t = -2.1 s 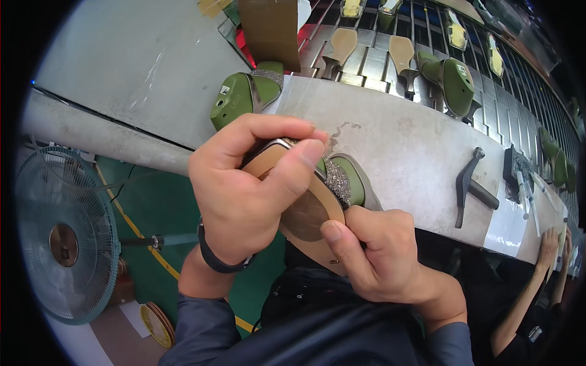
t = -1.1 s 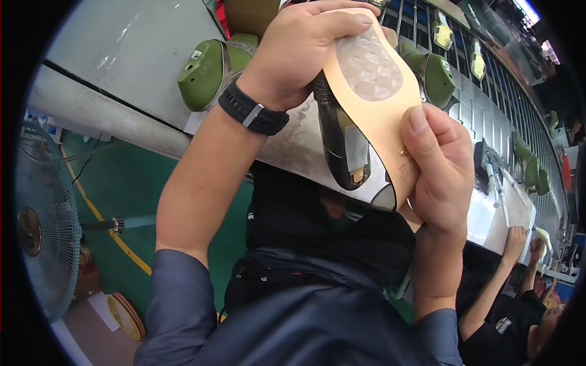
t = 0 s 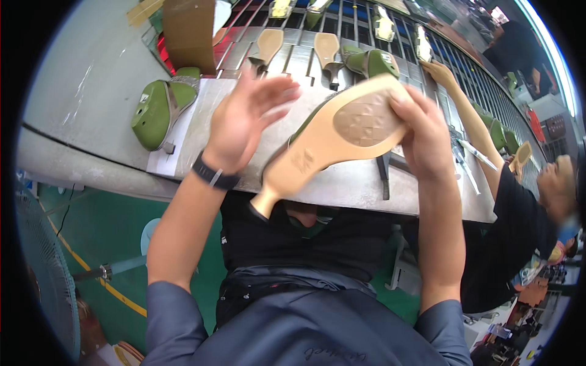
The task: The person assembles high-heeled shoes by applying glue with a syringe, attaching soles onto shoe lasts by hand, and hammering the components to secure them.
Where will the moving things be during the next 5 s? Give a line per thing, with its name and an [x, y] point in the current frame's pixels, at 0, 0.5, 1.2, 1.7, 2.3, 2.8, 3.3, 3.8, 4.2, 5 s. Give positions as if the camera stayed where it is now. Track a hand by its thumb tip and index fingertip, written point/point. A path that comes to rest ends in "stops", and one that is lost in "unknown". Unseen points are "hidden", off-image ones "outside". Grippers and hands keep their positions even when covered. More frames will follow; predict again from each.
high-heeled shoe with tan sole on green last: [328, 139] [318, 181] [319, 176] [317, 177] [330, 174] [330, 169] [327, 172] [328, 174] stops
left hand: [245, 65]/[293, 77] [302, 91]/[330, 119] [303, 104]/[337, 120] [309, 113]/[336, 125] [339, 83]/[347, 106] [350, 94]/[349, 106] [343, 115]/[351, 107] [344, 143]/[348, 107] [347, 129]/[351, 104] [355, 125]/[356, 103]
right hand: [392, 97]/[378, 90] [344, 207]/[356, 169] [342, 160]/[338, 137] [335, 156]/[331, 138] [336, 119]/[357, 124] [345, 125]/[354, 127] [340, 155]/[343, 166] [354, 140]/[341, 151] [340, 144]/[349, 158] [338, 147]/[358, 159]

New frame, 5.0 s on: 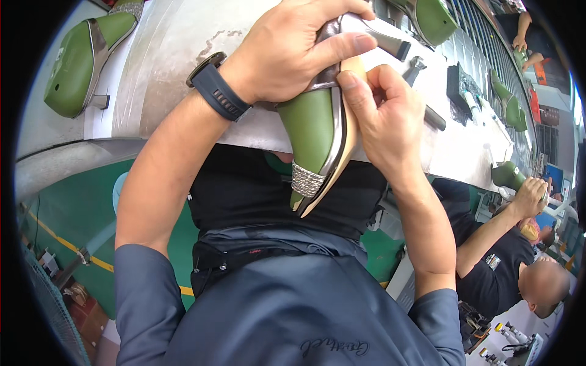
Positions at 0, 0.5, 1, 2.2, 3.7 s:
high-heeled shoe with tan sole on green last: [322, 117] [324, 116] [286, 106] [284, 105] [346, 70]
dark metal cobbler's hammer: [418, 84] [418, 84] [418, 84] [418, 84] [410, 128]
left hand: [368, 43]/[368, 15] [358, 52]/[358, 9] [281, 153]/[246, 78] [290, 170]/[273, 114] [349, 98]/[350, 19]
right hand: [335, 75]/[361, 94] [324, 89]/[340, 73] [328, 116]/[337, 51] [315, 142]/[316, 71] [407, 115]/[408, 94]

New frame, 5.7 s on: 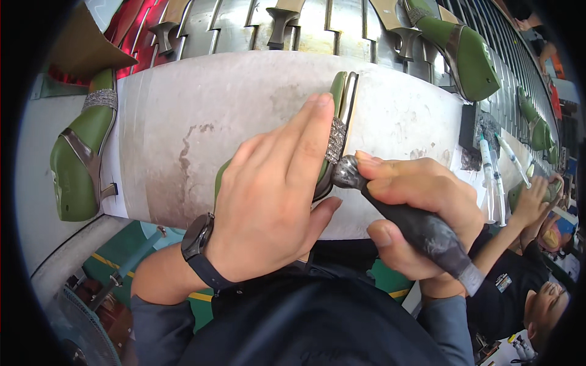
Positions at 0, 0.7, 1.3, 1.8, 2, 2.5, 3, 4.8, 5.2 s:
high-heeled shoe with tan sole on green last: [325, 160] [296, 174] [303, 174] [331, 167] [334, 166] [324, 168] [353, 270] [252, 193] [251, 193]
dark metal cobbler's hammer: [412, 224] [362, 279] [335, 290] [423, 211] [434, 218] [438, 100] [493, 289] [352, 275] [350, 296]
left hand: [321, 195]/[329, 91] [290, 191]/[282, 118] [300, 187]/[293, 125] [345, 193]/[334, 93] [338, 186]/[341, 99] [330, 185]/[324, 98] [399, 268]/[548, 115] [307, 253]/[282, 268] [298, 251]/[284, 264]
right hand: [363, 232]/[379, 183] [325, 242]/[346, 222] [306, 272]/[308, 251] [406, 204]/[405, 170] [403, 201]/[413, 166] [420, 63]/[403, 62] [494, 270]/[506, 205] [352, 273]/[343, 251] [332, 297]/[327, 271]

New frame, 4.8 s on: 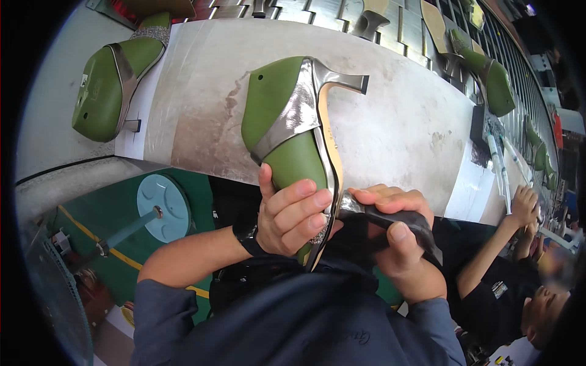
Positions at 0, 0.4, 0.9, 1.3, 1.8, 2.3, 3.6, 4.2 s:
dark metal cobbler's hammer: [396, 222] [401, 236] [385, 273] [412, 200] [367, 316] [399, 247] [389, 90] [399, 91]
left hand: [337, 216]/[321, 217] [329, 212]/[322, 214] [331, 219]/[329, 219] [336, 224]/[335, 219] [338, 218]/[337, 214] [332, 223]/[335, 222] [340, 240]/[344, 236] [342, 238]/[342, 236]
right hand: [393, 224]/[384, 202] [376, 244]/[375, 213] [351, 281]/[363, 249] [383, 211]/[388, 180] [323, 313]/[324, 289] [363, 260]/[377, 217] [363, 90]/[359, 98] [357, 111]/[352, 112]

